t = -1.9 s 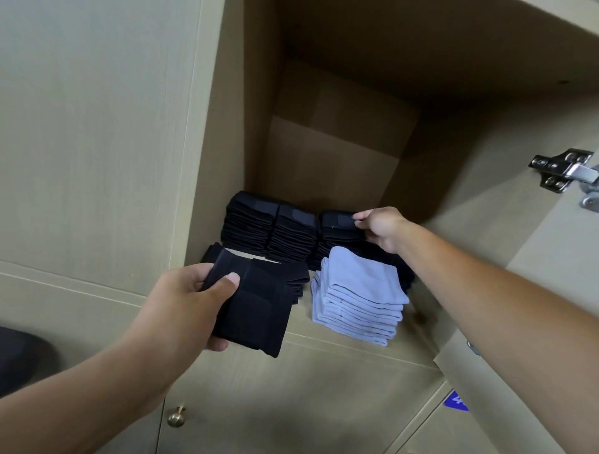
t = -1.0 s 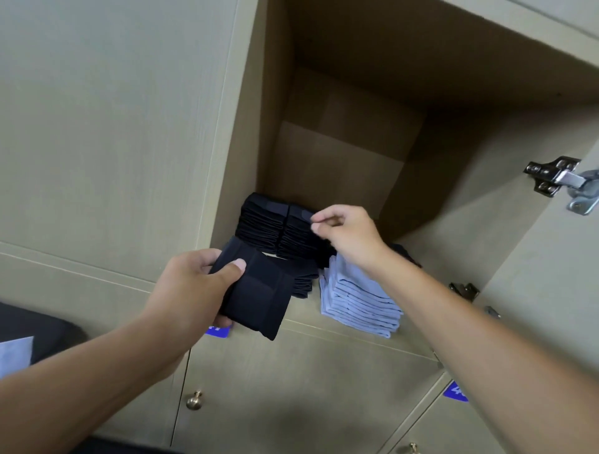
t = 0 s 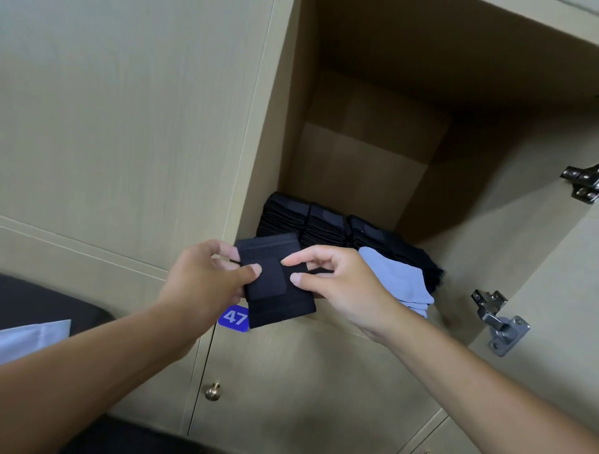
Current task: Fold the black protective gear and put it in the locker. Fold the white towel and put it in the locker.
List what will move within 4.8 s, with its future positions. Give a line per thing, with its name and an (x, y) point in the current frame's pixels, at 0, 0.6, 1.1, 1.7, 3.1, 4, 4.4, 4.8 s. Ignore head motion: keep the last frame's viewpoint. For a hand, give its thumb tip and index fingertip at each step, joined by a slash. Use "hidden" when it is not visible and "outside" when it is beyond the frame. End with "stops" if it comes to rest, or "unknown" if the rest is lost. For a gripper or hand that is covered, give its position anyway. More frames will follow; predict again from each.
black wrist wrap with velcro patch: (275, 279) (302, 201) (294, 192) (289, 193) (293, 201) stops
white towel: (26, 341) (26, 341) (26, 341) (26, 341) (26, 341) outside outside (31, 436)
left hand: (256, 266)/(242, 262) (250, 273)/(258, 280) (238, 272)/(243, 280) (233, 269)/(238, 275) (106, 301)/(96, 302) (30, 326)/(20, 322) (98, 306)/(87, 301) (157, 289)/(143, 292)
right hand: (293, 275)/(284, 263) (323, 207)/(312, 192) (307, 198)/(302, 185) (305, 200)/(300, 191) (210, 293)/(204, 287) (167, 339)/(160, 327) (153, 324)/(167, 289) (177, 297)/(174, 299)

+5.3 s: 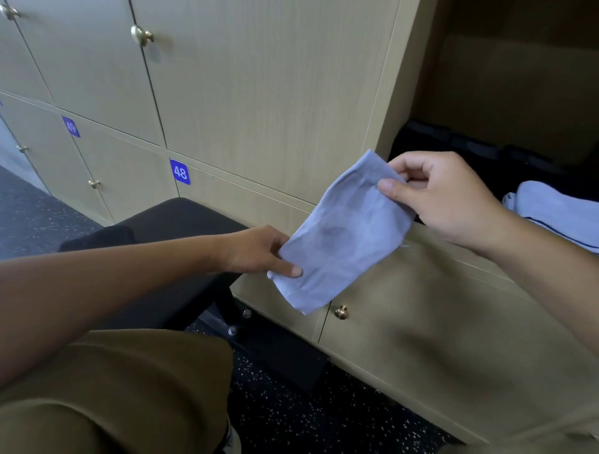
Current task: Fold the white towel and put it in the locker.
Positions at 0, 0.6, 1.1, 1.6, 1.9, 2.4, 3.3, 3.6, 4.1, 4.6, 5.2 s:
white towel: (342, 232) (348, 238) (350, 248) (365, 225) (376, 211) (401, 186) (537, 172) (559, 189) (561, 202) (553, 206) (587, 208)
left hand: (306, 270)/(294, 271) (308, 223)/(294, 235) (351, 222)/(340, 226) (416, 200)/(379, 207) (424, 211)/(399, 188) (377, 170)/(407, 162) (509, 164)/(523, 137) (537, 182)/(535, 156) (557, 195)/(536, 177) (541, 194)/(534, 185) (441, 209)/(439, 209)
right hand: (381, 182)/(376, 187) (400, 209)/(397, 214) (369, 229)/(365, 230) (405, 196)/(384, 215) (438, 153)/(395, 197) (456, 179)/(473, 160) (575, 172)/(586, 135) (594, 197)/outside (596, 209)/outside (591, 208)/(593, 198) (512, 201)/(517, 202)

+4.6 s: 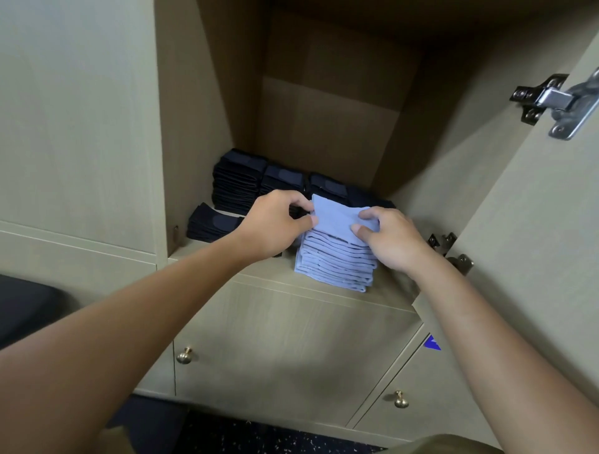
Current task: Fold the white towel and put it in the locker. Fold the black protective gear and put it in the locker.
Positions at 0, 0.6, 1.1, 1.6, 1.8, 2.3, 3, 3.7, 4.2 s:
white towel: (341, 220) (355, 221) stops
black protective sleeve: hidden hidden hidden outside outside outside outside (8, 240) (161, 213)
left hand: (316, 215)/(314, 207) (236, 238)/(234, 238) (117, 255)/(115, 252) outside outside outside outside outside/(37, 223) (175, 251)/(150, 191)
right hand: (354, 222)/(359, 212) (290, 225)/(293, 225) (176, 276)/(182, 265) outside outside outside outside (17, 221)/(33, 215) (186, 189)/(172, 201)

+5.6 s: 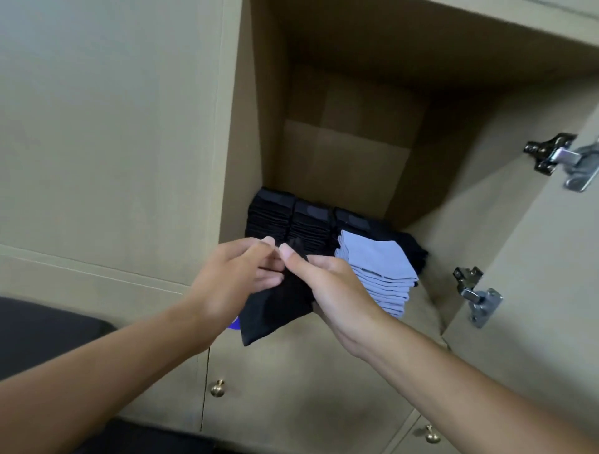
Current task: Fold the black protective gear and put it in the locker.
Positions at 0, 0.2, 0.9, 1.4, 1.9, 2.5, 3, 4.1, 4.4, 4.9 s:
black protective sleeve: (277, 296) (285, 288) (291, 266) (304, 291) (294, 283) (301, 289) (294, 300) (325, 218) (387, 185) (406, 195)
left hand: (268, 239)/(285, 257) (267, 241)/(289, 249) (258, 261)/(260, 253) (273, 254)/(277, 261) (248, 240)/(260, 246) (261, 231)/(278, 256) (285, 254)/(269, 263) (291, 251)/(291, 224) (298, 253)/(297, 236) (307, 258)/(308, 248)
right hand: (283, 248)/(271, 269) (290, 267)/(285, 261) (313, 248)/(317, 233) (307, 251)/(330, 211) (320, 244)/(317, 250) (309, 237)/(313, 246) (300, 244)/(306, 245) (332, 230)/(335, 191) (390, 190)/(391, 162) (413, 197)/(411, 178)

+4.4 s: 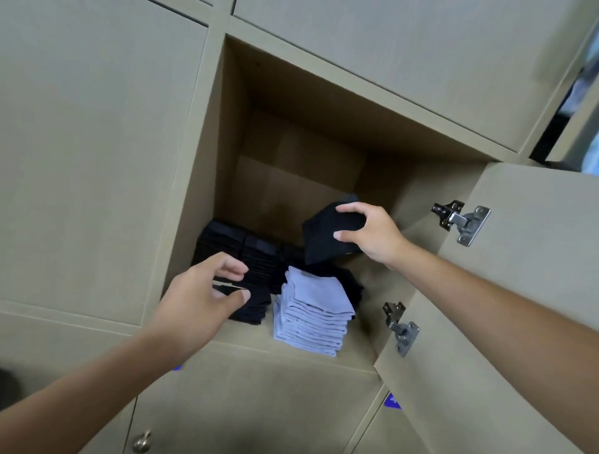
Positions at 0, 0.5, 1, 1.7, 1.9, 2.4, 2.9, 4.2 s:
black protective sleeve: (331, 232) (346, 238) (333, 250) (337, 265) (336, 268) (342, 274) (342, 274) hidden
left hand: (249, 290)/(250, 273) (256, 294)/(258, 285) (260, 300)/(262, 291) (256, 306)/(257, 297) (256, 308)/(257, 300) (239, 309)/(243, 302) (215, 317)/(213, 315) outside
right hand: (333, 234)/(335, 209) (352, 239)/(351, 222) (342, 253)/(338, 238) (340, 252)/(347, 251) (326, 256)/(332, 261) (326, 257)/(330, 259) (288, 268)/(283, 269) outside

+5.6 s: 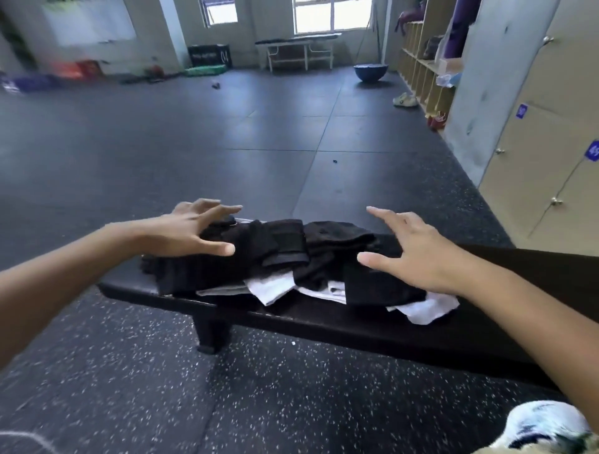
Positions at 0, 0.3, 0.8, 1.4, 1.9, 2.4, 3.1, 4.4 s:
pile of black gear and white towels: (295, 264) (277, 257) (282, 259) (323, 264) (378, 274) (462, 287) (581, 312) (517, 279)
black velcro strap: hidden hidden hidden (180, 245) (180, 245) (180, 245) hidden (192, 268)
left hand: (234, 251)/(243, 210) (218, 286)/(226, 224) (220, 273)/(230, 223) (263, 283)/(267, 230) (333, 296)/(324, 236) (427, 311)/(403, 245) (573, 336)/(517, 255) (212, 236)/(193, 222)
right hand: (358, 255)/(366, 207) (303, 263)/(327, 220) (311, 267)/(337, 234) (360, 280)/(379, 244) (429, 293)/(444, 253) (535, 314)/(540, 270) outside (354, 279)/(349, 259)

